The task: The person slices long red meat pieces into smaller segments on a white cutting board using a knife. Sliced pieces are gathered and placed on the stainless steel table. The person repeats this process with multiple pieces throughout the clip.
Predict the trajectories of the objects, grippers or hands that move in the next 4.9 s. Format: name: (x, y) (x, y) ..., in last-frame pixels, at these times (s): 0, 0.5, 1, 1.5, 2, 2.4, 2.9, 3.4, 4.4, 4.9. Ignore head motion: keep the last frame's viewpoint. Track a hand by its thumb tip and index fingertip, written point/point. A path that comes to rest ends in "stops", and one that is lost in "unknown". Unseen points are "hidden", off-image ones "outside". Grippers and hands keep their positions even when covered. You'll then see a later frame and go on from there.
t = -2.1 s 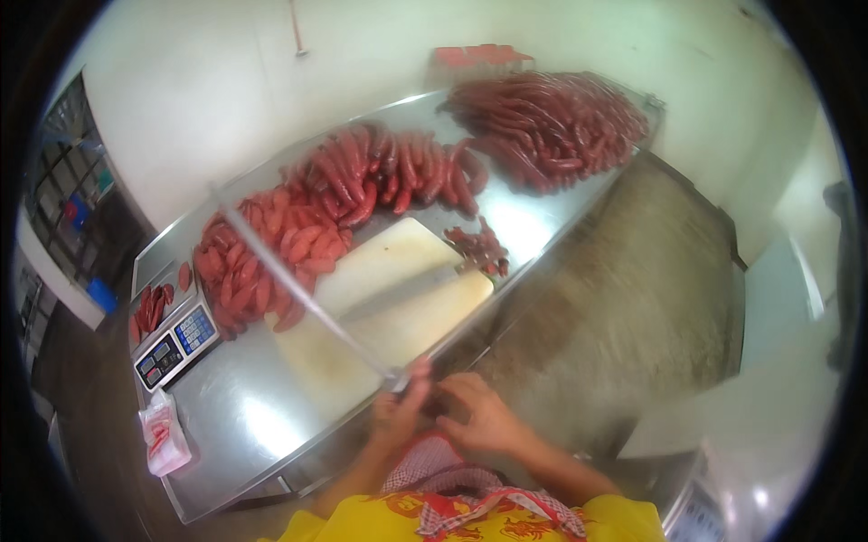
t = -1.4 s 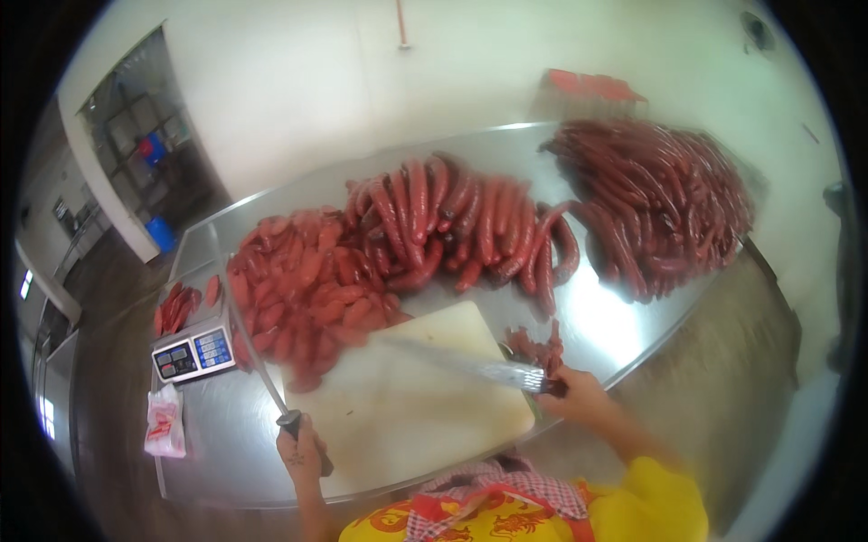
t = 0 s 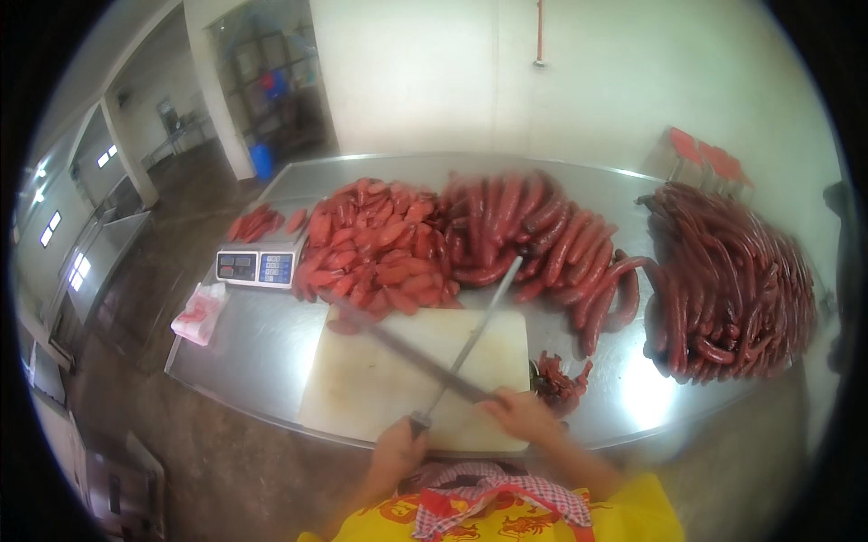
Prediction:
honing steel with black handle: (454, 366) (360, 372) (277, 347) stops
long kitchen knife: (420, 359) (455, 334) (511, 294) (564, 318) (585, 313) (532, 341) (526, 405) (488, 390) (455, 396) (504, 423)
long red sausage: hidden hidden hidden (472, 204) (457, 205) (427, 400) (429, 401) (426, 400) (413, 403) (414, 399)
left hand: (424, 430)/(413, 426) (354, 427)/(344, 425) (294, 354)/(278, 353) (490, 184)/(487, 177) (452, 227)/(447, 191) (466, 424)/(465, 395) (481, 422)/(482, 415) (478, 424)/(477, 415) (461, 424)/(459, 410) (447, 421)/(447, 410)
right hand: (483, 404)/(496, 398) (494, 376)/(508, 381) (536, 372)/(544, 377) (550, 415)/(557, 417) (559, 399)/(564, 396) (562, 413)/(557, 424) (593, 434)/(612, 442) (548, 425)/(559, 439) (507, 430)/(527, 442) (582, 464)/(602, 470)

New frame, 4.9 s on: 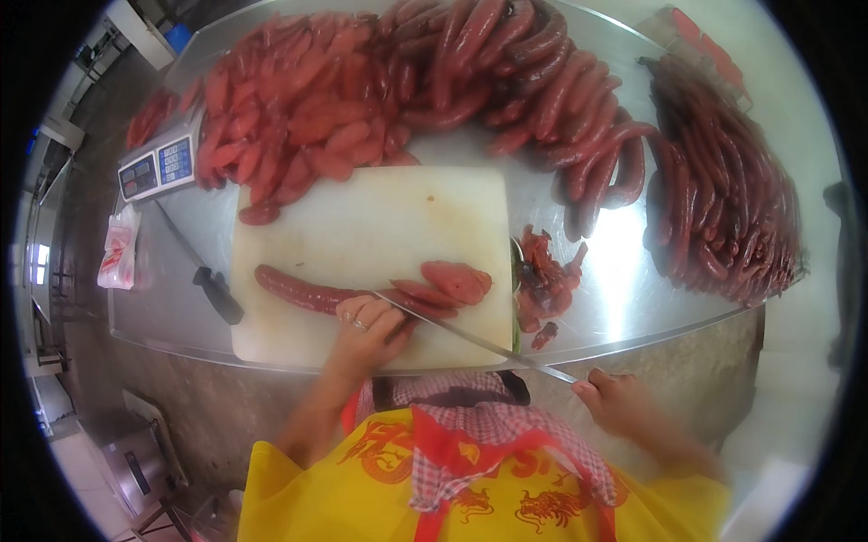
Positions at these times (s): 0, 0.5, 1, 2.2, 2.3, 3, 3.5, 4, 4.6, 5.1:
long kitchen knife: (481, 343) (421, 310) (368, 292) (359, 294) (327, 274) (316, 277) (297, 271) (347, 318) (349, 328) (313, 305)
long red sausage: (359, 302) (357, 300) (360, 293) (349, 290) (350, 288) (345, 283) (344, 281) (345, 282) stops
left hand: (407, 325)/(405, 316) (386, 314)/(384, 309) (380, 322)/(378, 318) (352, 316)/(347, 309) (348, 316)/(344, 307) (325, 309)/(317, 299) (318, 309)/(310, 301) (304, 305)/(296, 293) (296, 303)/(287, 288) (280, 293)/(270, 279)
right hand: (573, 390)/(593, 393) (504, 348)/(523, 360) (436, 328)/(463, 335) (424, 341)/(450, 343) (400, 328)/(422, 327) (386, 331)/(410, 330) (359, 318)/(385, 324) (404, 368)/(437, 382) (405, 387)/(439, 392) (373, 359)/(407, 367)

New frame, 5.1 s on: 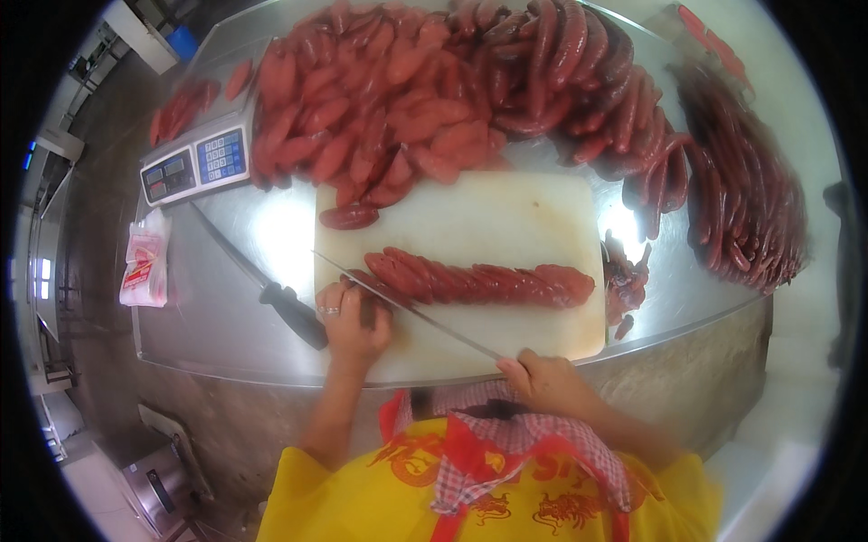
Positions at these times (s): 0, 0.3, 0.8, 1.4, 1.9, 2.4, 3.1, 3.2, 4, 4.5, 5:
long kitchen knife: (418, 314) (352, 277) (470, 324) (565, 332) (517, 121) (640, 164) (640, 208) (643, 210) (628, 211) (569, 272) (569, 298)
long red sausage: (461, 285) (466, 284) (474, 279) (523, 279) (365, 21) hidden hidden hidden hidden hidden hidden
long red sausage with dark tip: hidden hidden hidden hidden hidden hidden (464, 12) (469, 12) (485, 299) (504, 278) (512, 292)
left hand: (375, 303)/(368, 289) (372, 302)/(365, 290) (357, 286)/(349, 275) (544, 287)/(490, 256) (393, 32)/(327, 25) (576, 271)/(583, 252) (480, 7)/(460, 11) (483, 8)/(462, 13) (460, 322)/(445, 287) (543, 272)/(507, 254) (554, 282)/(523, 263)
right hand: (497, 363)/(517, 367) (417, 321)/(448, 330) (551, 348)/(562, 369) (607, 342)/(603, 383) (555, 130)/(551, 194) (667, 242)/(635, 280) (658, 276)/(624, 310) (655, 278)/(622, 311) (662, 305)/(633, 332) (614, 347)/(613, 350) (607, 379)/(605, 376)

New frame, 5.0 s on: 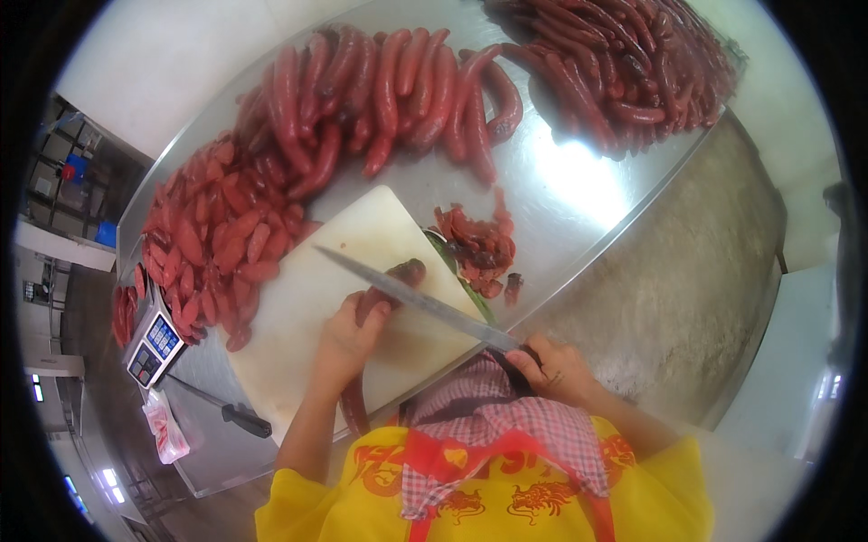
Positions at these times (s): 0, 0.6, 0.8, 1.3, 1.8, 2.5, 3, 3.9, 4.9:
long kitchen knife: (423, 302) (452, 326) (431, 311) (451, 304) (444, 286) (472, 329) (440, 306) (457, 302) (491, 275)
long red sausage with dark tip: (359, 332) (405, 342) (407, 341) (401, 335) (404, 331) (379, 340) (386, 335) (382, 323) (307, 313)
left hand: (384, 304)/(368, 298) (415, 348)/(393, 308) (416, 347)/(393, 307) (408, 337)/(390, 293) (411, 337)/(395, 290) (402, 315)/(386, 292) (403, 306)/(392, 292) (402, 294)/(388, 279) (336, 312)/(315, 284)
right hand: (511, 357)/(525, 348) (529, 381)/(548, 373) (509, 363)/(530, 357) (525, 353)/(546, 350) (521, 340)/(536, 355) (545, 391)/(560, 395) (507, 377)/(527, 376) (526, 371)/(541, 378) (540, 316)/(540, 354)

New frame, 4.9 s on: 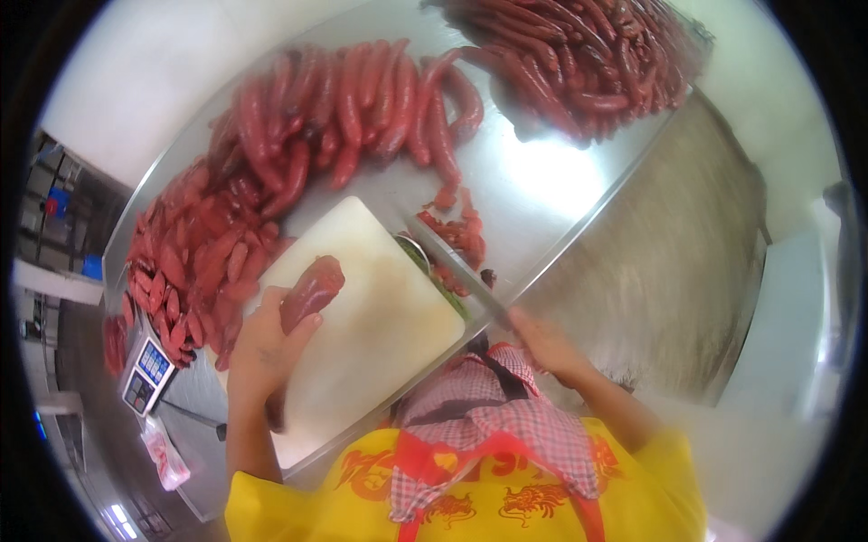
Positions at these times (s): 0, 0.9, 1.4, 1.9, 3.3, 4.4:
long kitchen knife: (464, 274) (427, 301) (388, 309) (332, 327) (392, 282) (391, 231)
long red sausage with dark tip: (287, 325) (341, 358) (336, 361) (335, 362) (326, 361) (319, 363)
left hand: (315, 321)/(293, 296) (379, 344)/(365, 338) (381, 344)/(362, 338) (380, 343)/(364, 337) (369, 341)/(351, 338) (370, 280)/(356, 276)
right hand: (516, 310)/(522, 347) (508, 263)/(540, 250) (467, 284)/(495, 280) (400, 309)/(435, 301) (482, 276)/(507, 288) (472, 251)/(492, 290)

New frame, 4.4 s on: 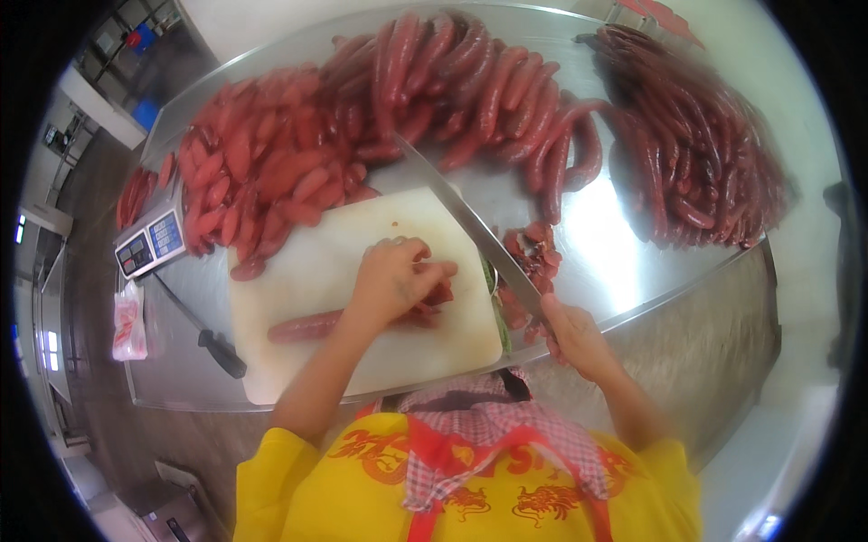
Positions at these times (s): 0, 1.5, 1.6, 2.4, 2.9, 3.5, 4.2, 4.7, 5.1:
long kitchen knife: (481, 237) (496, 285) (479, 282) (404, 315) (441, 345) (425, 344) (408, 352) (369, 347) (323, 334)
left hand: (436, 270)/(423, 260) (394, 342)/(378, 325) (395, 343)/(380, 328) (393, 332)/(382, 326) (381, 341)/(370, 333) (362, 344)/(351, 336) (341, 349)/(329, 340) (328, 350)/(316, 342) (325, 351)/(315, 345)
right hand: (546, 295)/(541, 335) (547, 336)/(544, 369) (541, 340)/(541, 369) (459, 346)/(482, 343) (524, 376)/(545, 372) (512, 371)/(536, 368) (497, 380)/(530, 379) (453, 378)/(478, 366) (387, 358)/(414, 349)

